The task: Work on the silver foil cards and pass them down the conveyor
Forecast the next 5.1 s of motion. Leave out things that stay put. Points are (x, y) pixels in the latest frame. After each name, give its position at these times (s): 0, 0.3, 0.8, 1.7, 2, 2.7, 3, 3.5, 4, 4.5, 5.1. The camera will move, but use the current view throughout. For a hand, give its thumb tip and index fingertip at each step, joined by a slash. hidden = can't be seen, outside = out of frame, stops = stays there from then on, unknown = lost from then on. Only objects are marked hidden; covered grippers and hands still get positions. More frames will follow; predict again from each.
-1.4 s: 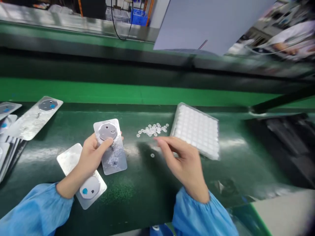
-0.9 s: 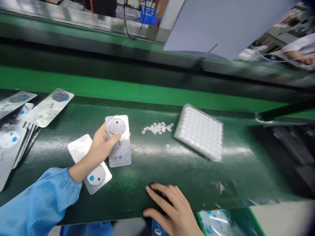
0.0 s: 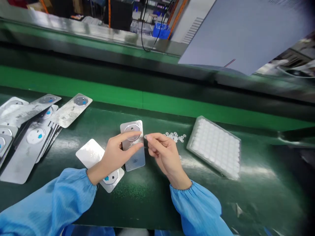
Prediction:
silver foil card: (133, 146) (134, 148) (137, 150) (136, 151) (137, 151) (138, 152) (137, 153) (138, 156) (138, 156) (136, 156) (135, 131)
small white ring: (145, 136) (142, 142) (144, 144) (144, 144) (146, 144) (143, 145) (146, 142) (143, 143) (143, 143) hidden hidden
left hand: (141, 145)/(140, 134) (141, 146)/(144, 139) (143, 149)/(146, 142) (141, 146)/(145, 144) (141, 148)/(147, 145) (143, 148)/(146, 144) (142, 150)/(140, 141) (142, 151)/(137, 135) (143, 152)/(132, 124) (144, 142)/(137, 138) (121, 124)/(113, 109)
right hand: (146, 136)/(145, 139) (144, 143)/(143, 146) (145, 144)/(143, 149) (144, 145)/(144, 152) (147, 144)/(146, 152) (144, 147)/(142, 150) (147, 144)/(145, 148) (145, 144)/(143, 148) (145, 145)/(144, 150) (148, 140)/(144, 142) (136, 135)/(138, 146)

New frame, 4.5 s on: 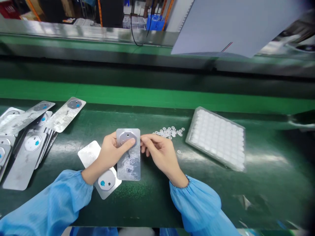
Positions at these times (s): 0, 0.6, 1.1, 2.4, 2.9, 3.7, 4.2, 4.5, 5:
silver foil card: (128, 155) (125, 130) (134, 89) stops
silver foil card: (66, 115) (66, 115) (73, 113) (116, 145) (116, 146) (117, 147) (118, 148) (126, 153) (126, 154)
left hand: (137, 140)/(132, 136) (113, 123)/(105, 109) (78, 117)/(51, 99) (123, 137)/(122, 135) unknown
right hand: (141, 137)/(140, 140) (128, 133)/(133, 144) (115, 144)/(118, 147) (118, 153)/(126, 161) unknown

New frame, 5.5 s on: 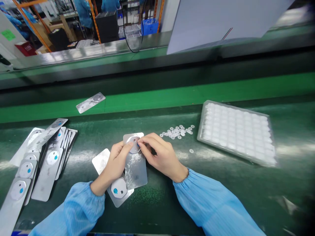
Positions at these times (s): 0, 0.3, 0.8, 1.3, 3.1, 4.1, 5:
silver foil card: (135, 161) (133, 158) (132, 157) (132, 154) (130, 157) (130, 159) (132, 160)
left hand: (135, 142)/(135, 153) (131, 139)/(133, 146) (127, 136)/(135, 137) (129, 135)/(134, 134) (127, 136)/(123, 125) (142, 150)/(145, 148) (145, 155)/(148, 150)
right hand: (141, 144)/(137, 144) (142, 142)/(140, 144) (211, 148)/(207, 148) outside (175, 228)/(170, 229) (147, 152)/(144, 153) (144, 151)/(147, 160)

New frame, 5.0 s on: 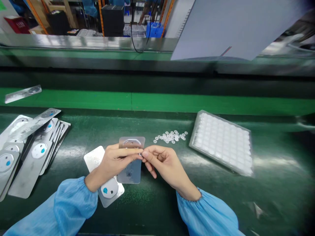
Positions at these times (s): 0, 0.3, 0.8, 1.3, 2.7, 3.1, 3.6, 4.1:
silver foil card: (130, 161) (130, 161) (130, 162) (131, 162) (136, 103) (138, 88) stops
silver foil card: (36, 123) (36, 123) (36, 123) (36, 123) (36, 123) (30, 123) (133, 163) (133, 166)
left hand: (141, 156)/(144, 152) (142, 156)/(139, 139) (142, 161)/(125, 126) (144, 161)/(123, 125) (70, 131)/(59, 119) (42, 127)/(14, 111) (147, 157)/(139, 144) (143, 153)/(142, 156)
right hand: (142, 152)/(142, 161) (143, 151)/(142, 158) (141, 151)/(140, 155) (141, 150)/(139, 154) (140, 105)/(141, 117) (132, 138)/(131, 143) (134, 160)/(131, 162) (147, 153)/(147, 159)

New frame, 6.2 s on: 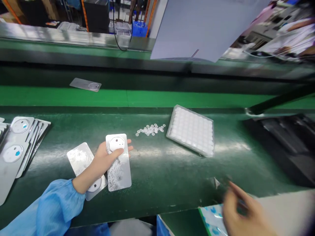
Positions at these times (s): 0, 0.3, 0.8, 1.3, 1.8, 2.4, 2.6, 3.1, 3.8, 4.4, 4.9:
silver foil card: (119, 163) (117, 166) (116, 165) (113, 166) (114, 171) (116, 178) (114, 179) (115, 178) (118, 174) (122, 165) (122, 166)
left hand: (127, 148)/(127, 139) (127, 150)/(127, 141) (125, 149)/(124, 136) (122, 149)/(110, 126) (127, 152)/(127, 147) (128, 152)/(131, 150) (127, 150)/(130, 150) (127, 151)/(128, 153) (126, 154)/(128, 145) (126, 152)/(121, 132) (126, 152)/(120, 131)

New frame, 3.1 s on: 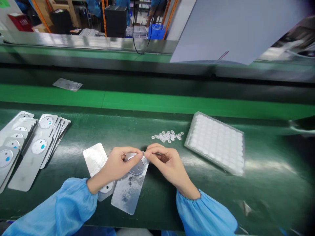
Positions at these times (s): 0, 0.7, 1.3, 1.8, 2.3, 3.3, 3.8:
silver foil card: (130, 183) (132, 179) (137, 171) (137, 172) (139, 171) (132, 166) (136, 153)
left hand: (142, 156)/(142, 158) (141, 159)/(142, 150) (140, 157)/(137, 135) (141, 157)/(135, 134) (142, 156)/(134, 133) (139, 150)/(129, 133) unknown
right hand: (144, 154)/(144, 158) (146, 152)/(145, 157) (143, 155)/(143, 161) (143, 155)/(144, 160) (142, 154)/(150, 161) (137, 161)/(138, 160) (138, 161)/(139, 155)

